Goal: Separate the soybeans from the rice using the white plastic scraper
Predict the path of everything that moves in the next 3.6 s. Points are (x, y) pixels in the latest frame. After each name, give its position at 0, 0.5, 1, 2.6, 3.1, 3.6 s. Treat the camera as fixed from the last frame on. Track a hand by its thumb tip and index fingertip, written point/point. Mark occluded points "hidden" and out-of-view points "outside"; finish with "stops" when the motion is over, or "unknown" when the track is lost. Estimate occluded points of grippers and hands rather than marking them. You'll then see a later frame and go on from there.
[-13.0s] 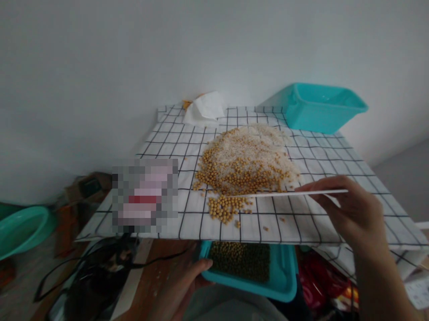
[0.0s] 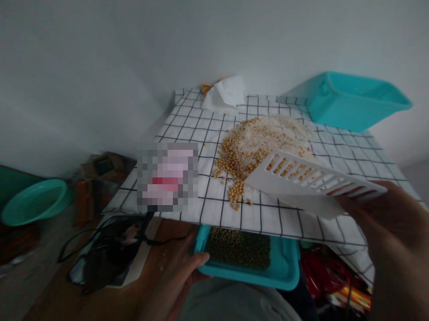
white slotted plastic scraper: (312, 184) (297, 189) (298, 198) (284, 195) (285, 221) (329, 197)
yellow soybeans: (238, 170) (236, 173) (241, 176) (242, 171) (251, 174) (244, 169)
right hand: (334, 201)/(344, 191) (320, 202)/(327, 191) (321, 207)/(327, 198) (307, 209)/(314, 196) (313, 220)/(310, 217) (356, 211)/(369, 202)

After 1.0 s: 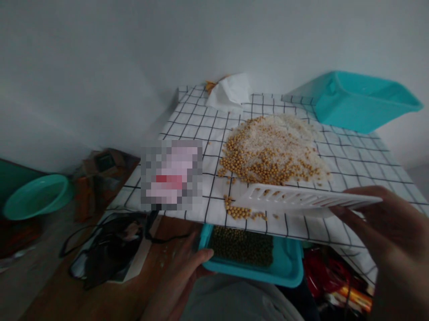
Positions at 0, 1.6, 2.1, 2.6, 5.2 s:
white slotted plastic scraper: (305, 199) (291, 196) (293, 223) (337, 199) (270, 166)
yellow soybeans: (245, 176) (246, 170) (255, 174) (248, 168) (247, 182)
right hand: (330, 209)/(336, 200) (315, 210)/(322, 198) (322, 222)/(319, 219) (366, 214)/(379, 205) (295, 176)/(304, 175)

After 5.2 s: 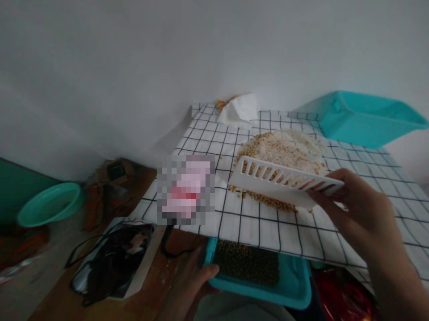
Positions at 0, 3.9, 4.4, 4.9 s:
white slotted plastic scraper: (283, 182) (303, 197) (287, 203) (367, 224)
shallow teal tray with beans: (257, 270) (250, 266) hidden hidden
yellow soybeans: (258, 195) (245, 171) (250, 167) (260, 184)
right hand: (309, 193)/(318, 192) (321, 215)/(327, 200) (311, 220)/(313, 209) (398, 244)/(417, 242)

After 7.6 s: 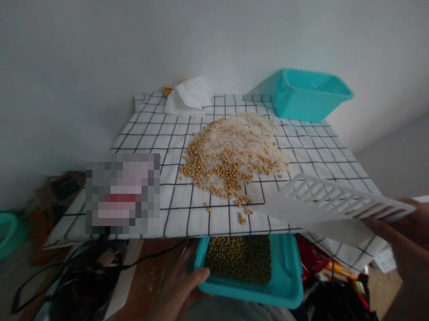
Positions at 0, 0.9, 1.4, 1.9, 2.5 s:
white slotted plastic scraper: (334, 208) (311, 203) (280, 194) (291, 190) (305, 189)
shallow teal tray with beans: (249, 267) (246, 266) (232, 260) (214, 253) (242, 264)
left hand: (209, 263)/(201, 241) (207, 263)/(200, 242) (193, 260)/(192, 238) (177, 255)/(177, 239) (204, 258)/(200, 239)
right hand: (364, 222)/(373, 209) (337, 206)/(340, 197) (303, 204)/(308, 191) (313, 201)/(321, 192) (328, 195)/(337, 187)

